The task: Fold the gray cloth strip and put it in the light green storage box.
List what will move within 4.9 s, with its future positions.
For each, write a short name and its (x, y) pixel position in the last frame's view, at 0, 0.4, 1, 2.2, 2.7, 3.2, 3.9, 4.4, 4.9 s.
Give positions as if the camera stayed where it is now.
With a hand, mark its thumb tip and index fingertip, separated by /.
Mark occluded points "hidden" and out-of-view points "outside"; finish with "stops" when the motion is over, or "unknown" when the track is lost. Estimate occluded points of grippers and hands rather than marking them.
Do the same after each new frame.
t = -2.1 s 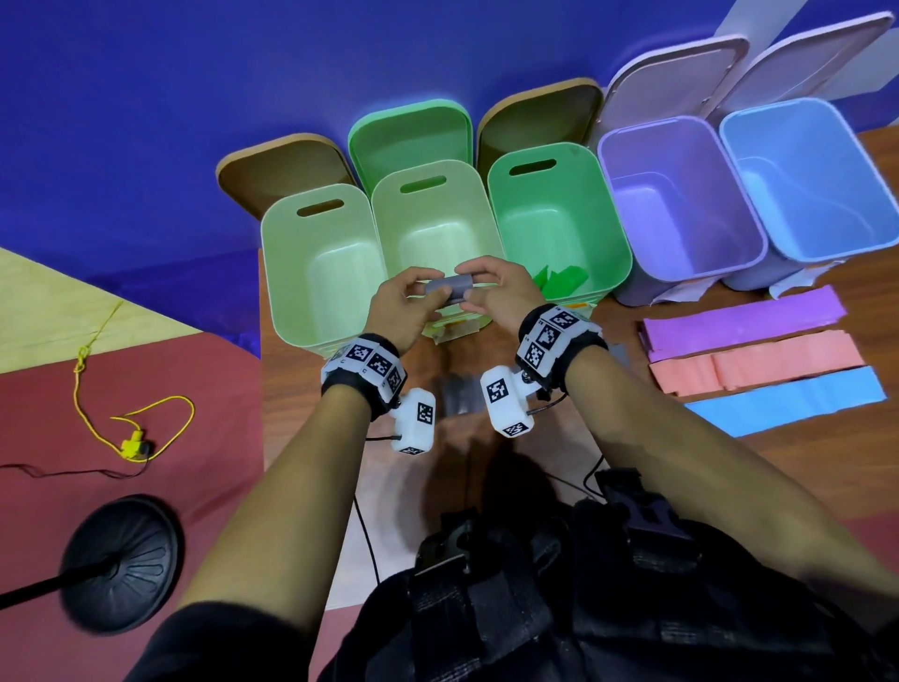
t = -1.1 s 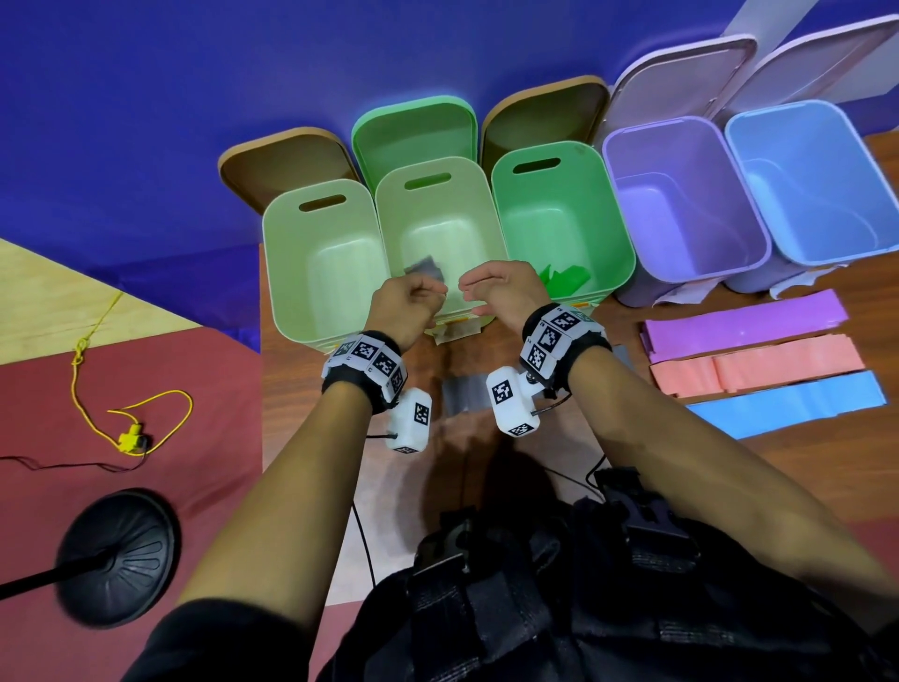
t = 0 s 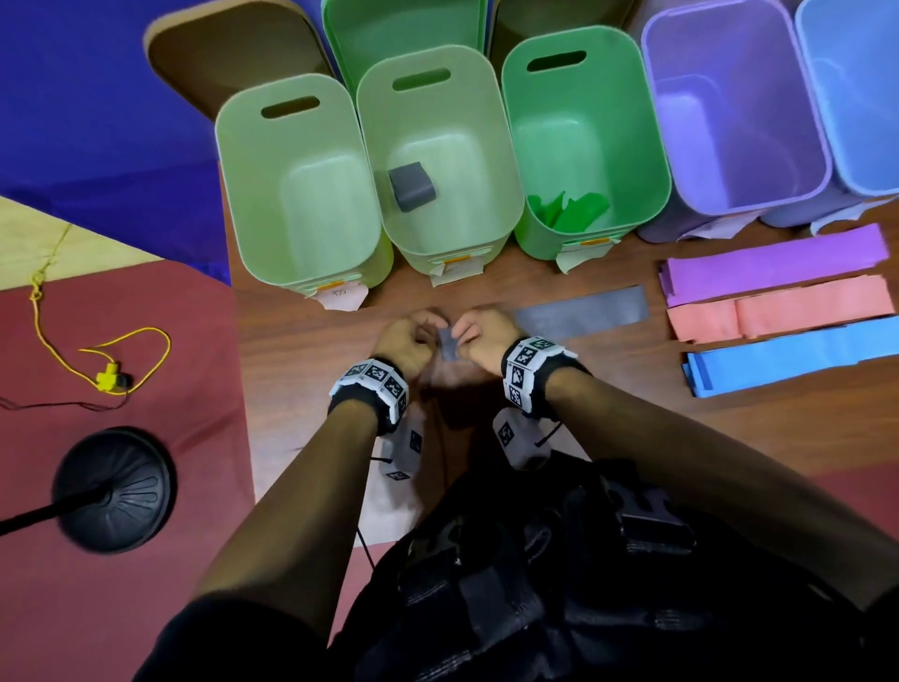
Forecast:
gray cloth strip: (548, 319) (547, 319) (490, 293) (502, 271) (484, 260) (502, 255) (499, 257) (504, 264) (496, 250)
left hand: (422, 347)/(447, 333) (439, 349)/(452, 333) (465, 281)/(467, 277) (477, 205)/(480, 197) (477, 193)/(479, 180) (470, 195)/(479, 184) (482, 202)/(476, 193) (490, 207)/(487, 191) (485, 209)/(478, 190)
right hand: (462, 355)/(451, 346) (444, 357)/(455, 338) (475, 283)/(477, 287) (503, 207)/(495, 179) (509, 192)/(497, 184) (505, 200)/(497, 174) (505, 213)/(502, 189) (512, 209)/(510, 184) (512, 202)/(513, 181)

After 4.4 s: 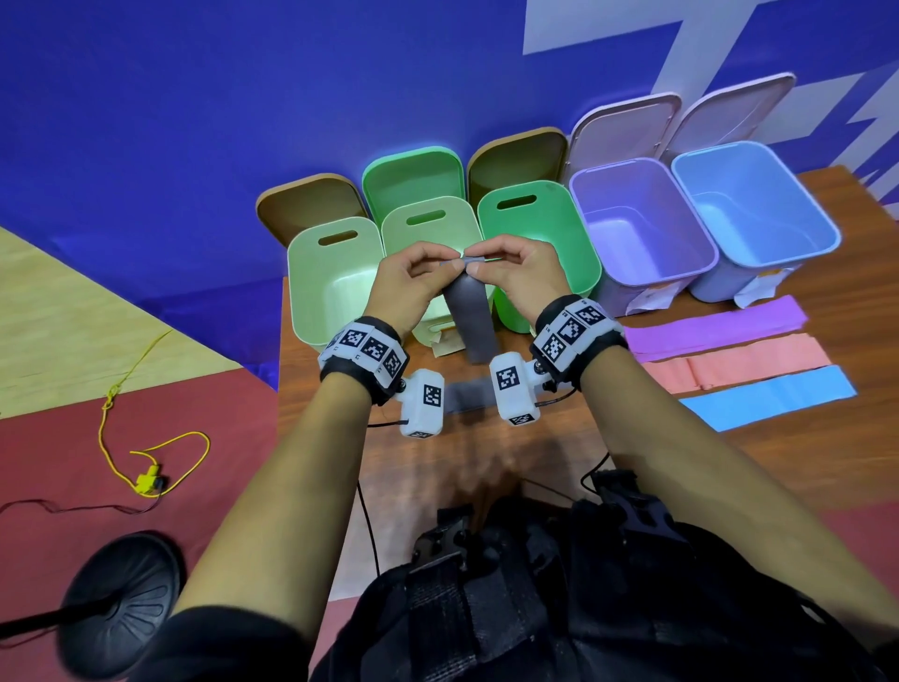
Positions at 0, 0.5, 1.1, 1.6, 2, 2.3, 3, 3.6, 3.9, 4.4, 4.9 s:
gray cloth strip: (471, 308) (465, 299) (466, 299) (463, 298) (467, 295) (458, 300) (458, 301) (471, 294) (466, 283) stops

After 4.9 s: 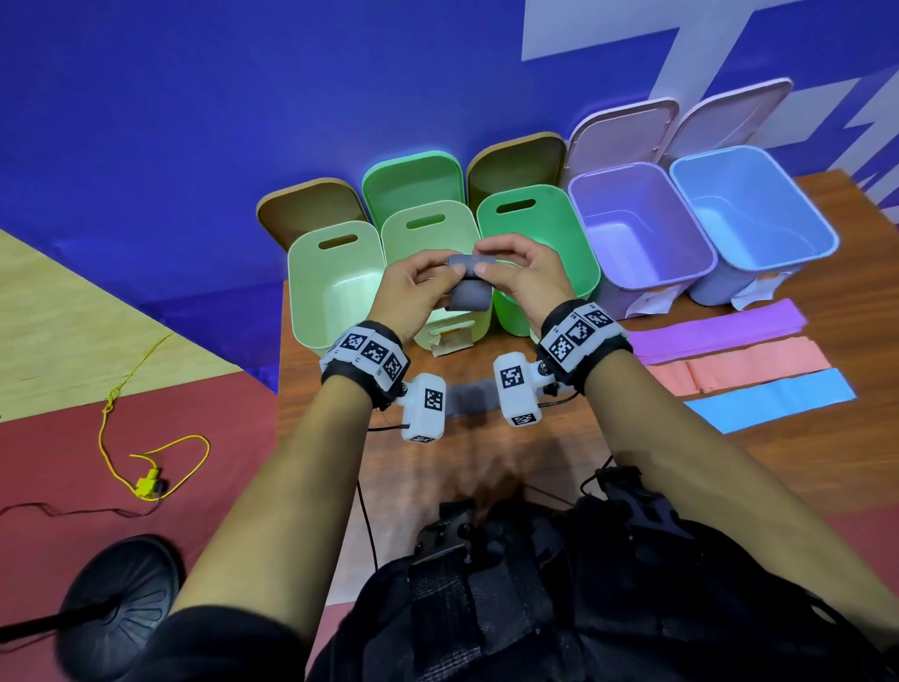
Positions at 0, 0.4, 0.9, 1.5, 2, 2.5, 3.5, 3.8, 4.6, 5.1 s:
gray cloth strip: (471, 283) (470, 281) (472, 280) (469, 272) (468, 267) (474, 272) (458, 270) (453, 277) (449, 303) (447, 308)
left hand: (459, 272)/(460, 261) (458, 266)/(457, 252) (458, 270)/(457, 264) (463, 274)/(460, 255) (460, 272)/(458, 259) (462, 271)/(463, 267) (455, 272)/(449, 274) (452, 283)/(449, 281) (442, 298)/(438, 293) (434, 297)/(431, 298)
right hand: (476, 267)/(476, 251) (475, 268)/(473, 250) (475, 265)/(476, 249) (478, 264)/(477, 247) (476, 271)/(478, 254) (478, 281)/(479, 261) (469, 273)/(468, 261) (461, 285)/(461, 270) (458, 305)/(453, 295) (454, 307)/(451, 296)

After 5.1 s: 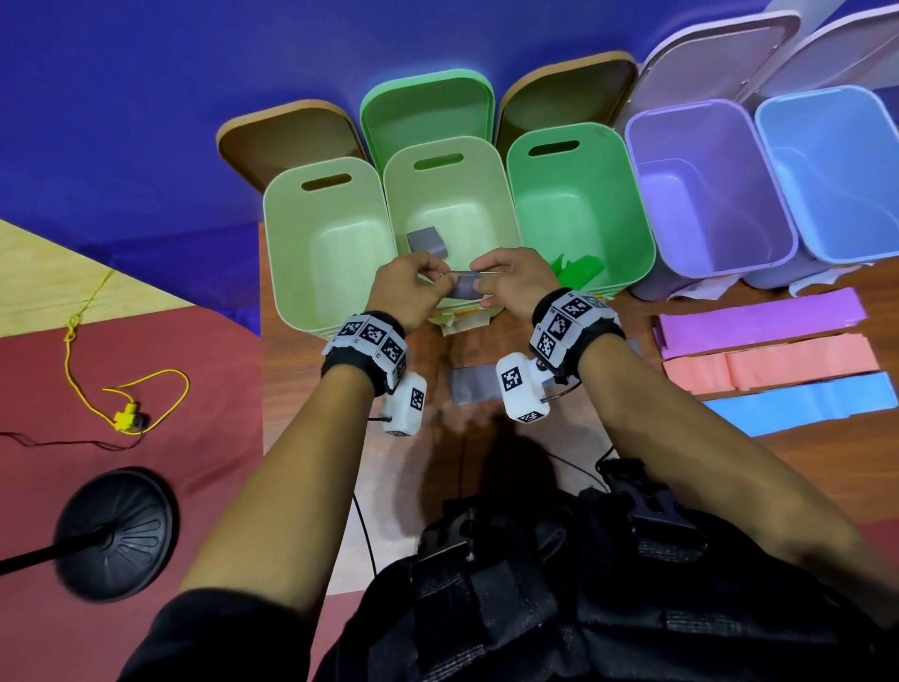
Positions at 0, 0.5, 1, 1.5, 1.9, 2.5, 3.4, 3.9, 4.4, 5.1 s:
gray cloth strip: (479, 382) (479, 382) (479, 382) (479, 382) (479, 382) (549, 365) (579, 360) (535, 359) (522, 332) (506, 335)
left hand: (451, 274)/(447, 273) (441, 280)/(443, 284) (444, 280)/(446, 288) (464, 335)/(465, 339) (452, 375)/(458, 372) (443, 387)/(458, 377) (470, 349)/(480, 357) (480, 314)/(490, 318) (490, 287)/(496, 288) (486, 277)/(491, 267)
right hand: (474, 285)/(471, 271) (478, 279)/(470, 273) (481, 279)/(471, 276) (501, 332)/(494, 329) (494, 367)/(481, 372) (474, 392)/(461, 388) (479, 372)/(482, 364) (505, 320)/(507, 323) (512, 285)/(506, 278) (514, 269)/(509, 261)

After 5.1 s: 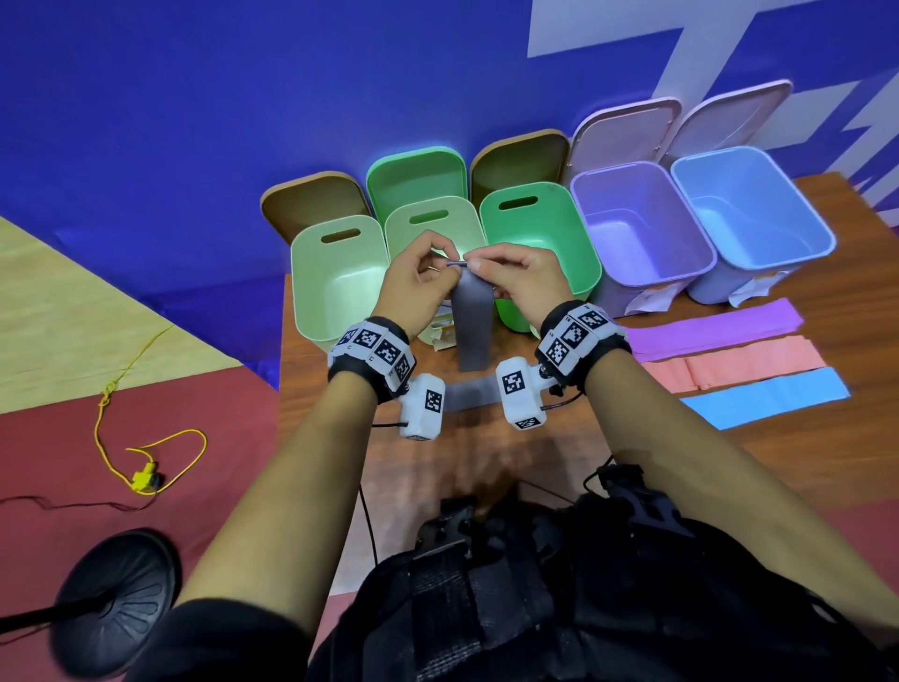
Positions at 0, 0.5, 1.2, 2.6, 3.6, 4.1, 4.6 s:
gray cloth strip: (472, 315) (481, 322) (483, 328) (470, 327) (484, 324) (495, 332) (496, 327)
left hand: (454, 272)/(456, 262) (460, 279)/(459, 272) (462, 289)/(465, 274) (459, 282)/(459, 269) (467, 283)/(463, 273) stops
right hand: (475, 266)/(470, 258) (474, 280)/(469, 266) (478, 289)/(475, 275) (479, 286)/(478, 269) stops

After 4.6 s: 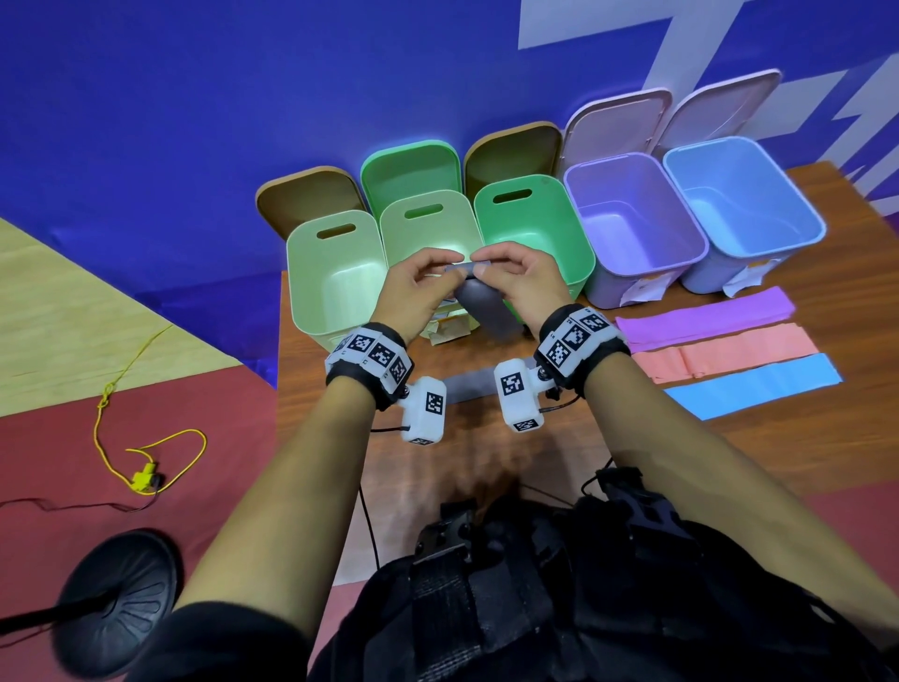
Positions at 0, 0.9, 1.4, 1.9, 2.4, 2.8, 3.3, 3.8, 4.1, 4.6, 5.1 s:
gray cloth strip: (486, 305) (465, 313) (478, 310) (480, 306) (476, 296) (480, 304) (473, 315) (471, 307) stops

